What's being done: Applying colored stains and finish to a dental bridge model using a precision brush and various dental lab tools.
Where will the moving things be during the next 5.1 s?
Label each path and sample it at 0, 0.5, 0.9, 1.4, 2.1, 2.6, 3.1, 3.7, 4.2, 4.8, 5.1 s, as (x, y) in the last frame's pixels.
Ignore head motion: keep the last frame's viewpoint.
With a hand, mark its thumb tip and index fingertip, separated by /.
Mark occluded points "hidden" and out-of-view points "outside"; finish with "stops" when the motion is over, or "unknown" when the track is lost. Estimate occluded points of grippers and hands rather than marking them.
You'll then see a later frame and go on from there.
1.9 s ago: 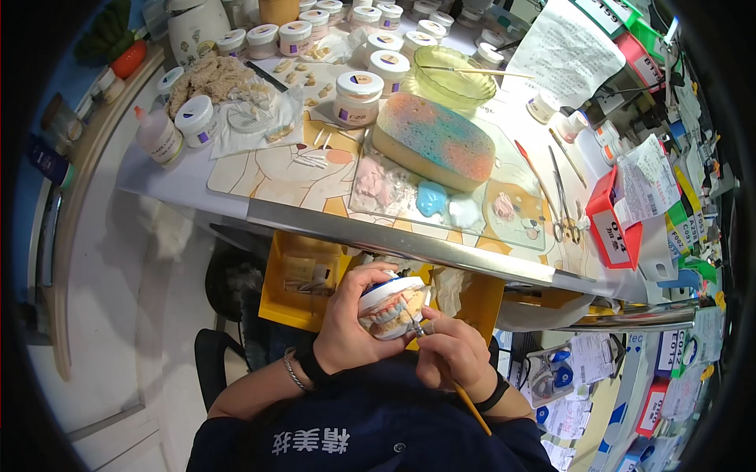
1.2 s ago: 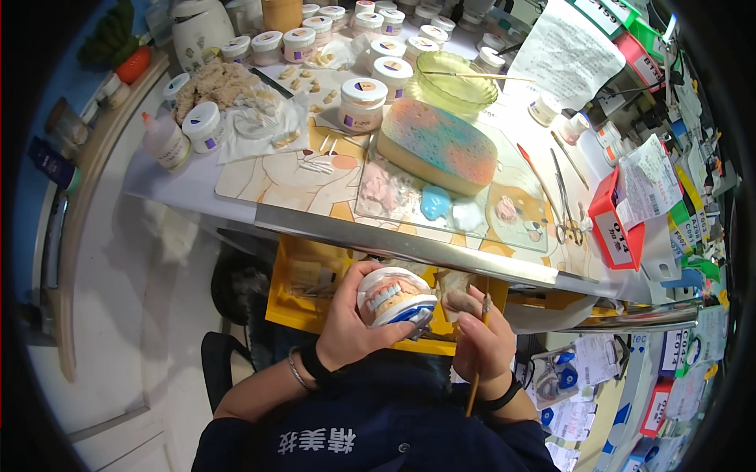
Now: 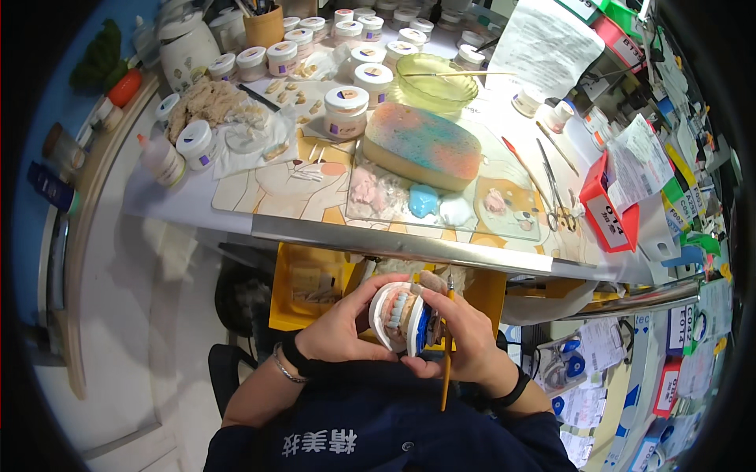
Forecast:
white dental cast with bridge: (390, 316) (367, 313) (335, 295) (378, 321) (393, 317) (388, 326) (386, 327) (386, 327) (386, 328) (387, 329) (383, 316)
blue-plated articulator with opposing dental cast: (422, 326) (442, 332) (510, 322) (631, 204) stops
orange-handled dental sculpting tool: (449, 348) (476, 356) (554, 370) (627, 232) (489, 343) (457, 337) (452, 336) (449, 336) (448, 336) (445, 336) (504, 344)
left hand: (396, 368)/(406, 277) (372, 362)/(363, 272) (328, 347)/(345, 261) (368, 358)/(384, 294) (401, 339)/(383, 276) (394, 350)/(383, 287) (391, 351)/(381, 288) (395, 353)/(383, 289) (396, 353)/(384, 291) (401, 357)/(388, 292) (399, 342)/(381, 295)
right hand: (409, 355)/(429, 289) (435, 371)/(462, 296) (513, 370)/(553, 296) (618, 213)/(649, 219) (460, 301)/(480, 303) (411, 316)/(429, 310) (408, 322)/(424, 313) (407, 325)/(420, 314) (408, 326)/(417, 316) (408, 325)/(416, 317) (459, 342)/(464, 299)

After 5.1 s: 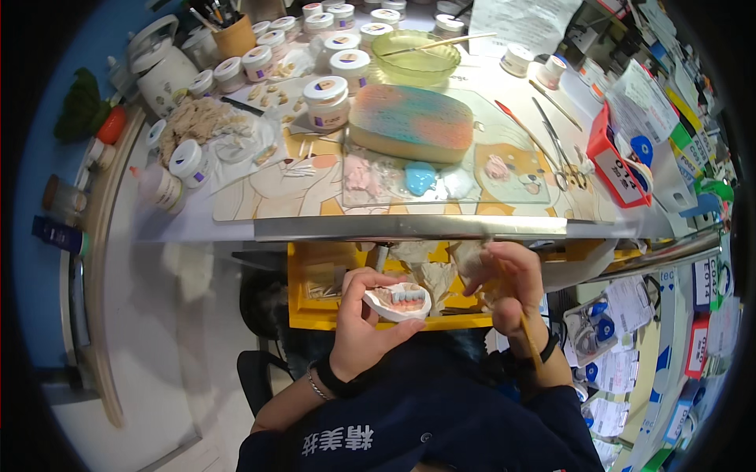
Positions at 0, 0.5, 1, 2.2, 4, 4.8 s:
orange-handled dental sculpting tool: (522, 319) (460, 362) stops
left hand: (417, 326)/(393, 280) (404, 314)/(379, 287) (407, 324)/(382, 288) (413, 310)/(385, 282) unknown
right hand: (474, 320)/(476, 274) (428, 334)/(424, 323) (429, 326)/(420, 320) (423, 326)/(418, 312) (422, 323)/(413, 310) (425, 319)/(413, 315)

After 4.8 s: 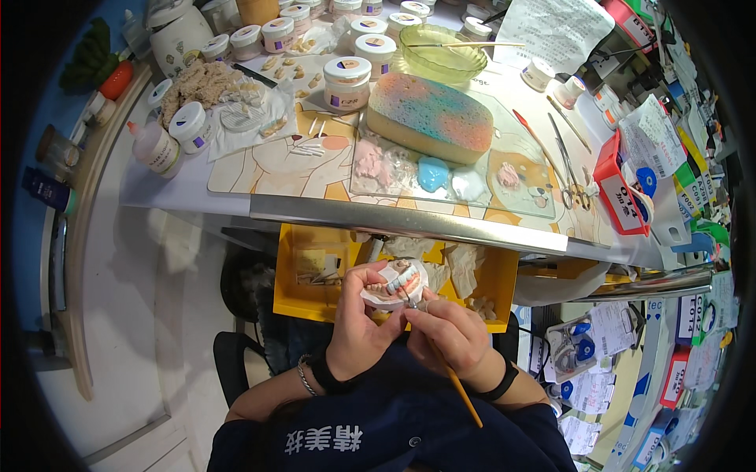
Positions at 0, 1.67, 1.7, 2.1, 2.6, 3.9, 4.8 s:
right hand: (419, 320)/(409, 314) (410, 324)/(407, 314) (411, 323)/(408, 313) (412, 325)/(409, 314) (411, 325)/(407, 311) (419, 332)/(414, 322) (407, 352)/(396, 342)

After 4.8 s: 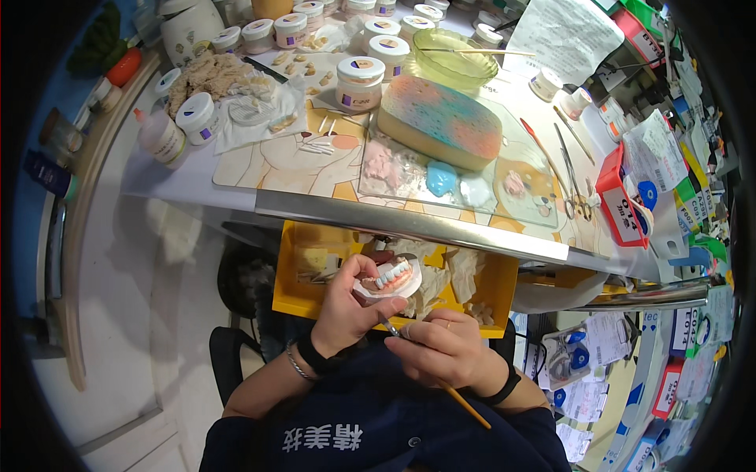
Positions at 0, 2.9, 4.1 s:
orange-handled dental sculpting tool: (439, 379) (449, 367) (448, 367)
right hand: (408, 354)/(399, 344) (419, 325)/(418, 314) (420, 325)/(419, 315)

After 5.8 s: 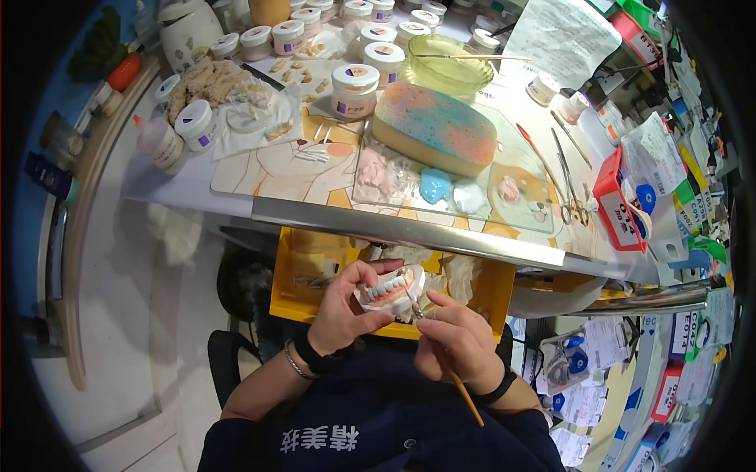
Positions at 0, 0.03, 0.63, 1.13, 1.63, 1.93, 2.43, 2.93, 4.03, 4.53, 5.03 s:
orange-handled dental sculpting tool: (448, 366) (448, 366) (444, 365) (445, 365) (445, 366) (446, 369) (448, 371) (440, 390) (446, 366) stops
right hand: (421, 338)/(420, 327) (419, 335)/(418, 323) (419, 330)/(416, 318) (419, 331)/(416, 319) (419, 334)/(415, 322) (418, 338)/(416, 325) (420, 339)/(419, 328) (408, 369)/(400, 359) (418, 329)/(418, 320) stops

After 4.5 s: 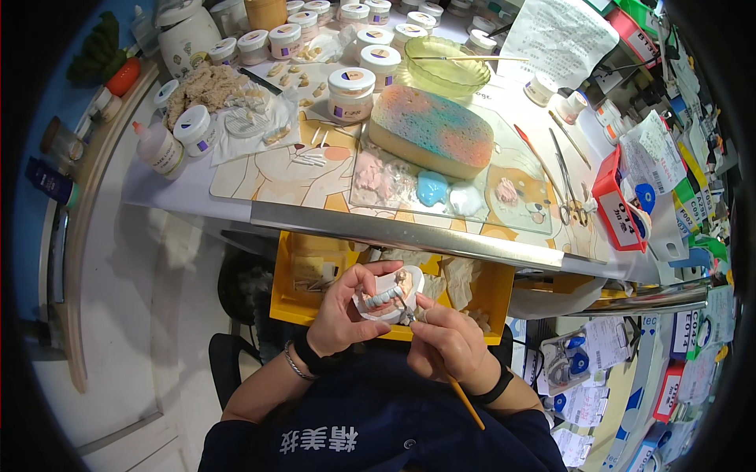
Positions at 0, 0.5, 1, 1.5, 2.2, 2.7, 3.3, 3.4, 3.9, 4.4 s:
white dental cast with bridge: (390, 294) (389, 294) (388, 294) (388, 321) (390, 295) (367, 279) (375, 299) stops
orange-handled dental sculpting tool: (444, 369) (445, 370) (450, 374) (448, 343) (464, 338) (469, 379) (450, 380) stops
left hand: (387, 329)/(370, 290) (387, 328)/(369, 295) (387, 327)/(369, 293) (374, 353)/(376, 301) (336, 265)/(409, 273) (323, 259)/(385, 250) (315, 275)/(388, 262) (317, 277)/(390, 264) (322, 282)/(392, 268) unknown
right hand: (415, 333)/(417, 323) (416, 336)/(418, 328) (419, 339)/(421, 331) (420, 325)/(416, 294) (438, 320)/(433, 288) (438, 358)/(429, 353) (416, 348)/(411, 339) stops

